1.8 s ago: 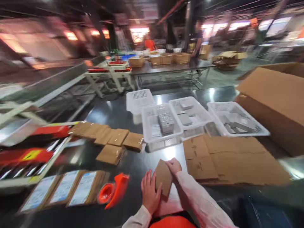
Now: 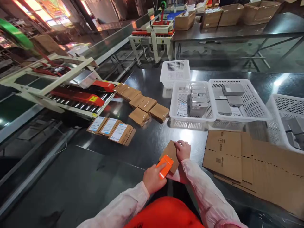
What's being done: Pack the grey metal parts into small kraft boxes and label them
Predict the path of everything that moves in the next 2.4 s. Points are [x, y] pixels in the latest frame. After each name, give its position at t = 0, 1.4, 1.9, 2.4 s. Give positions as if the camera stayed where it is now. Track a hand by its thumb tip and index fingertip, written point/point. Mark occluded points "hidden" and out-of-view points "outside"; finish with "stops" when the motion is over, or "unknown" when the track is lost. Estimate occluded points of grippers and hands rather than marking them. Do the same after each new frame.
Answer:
orange tape dispenser: [165, 166] [156, 165] [125, 201] [148, 173]
small kraft box: [171, 156] [157, 163] [156, 167] [165, 166]
left hand: [162, 180]/[165, 165] [159, 176]/[161, 163] [124, 212]/[134, 192] [145, 191]/[151, 173]
right hand: [177, 145]/[174, 143] [170, 154]/[171, 144] [165, 167]/[155, 151] [174, 171]/[166, 154]

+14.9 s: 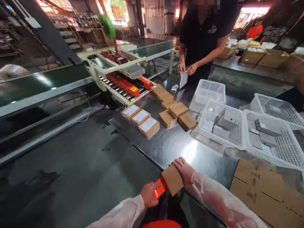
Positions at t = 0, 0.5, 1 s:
orange tape dispenser: [159, 187] [186, 175] [164, 184]
left hand: [152, 203]/[159, 185] [180, 190]/[184, 177] [160, 197]/[164, 184]

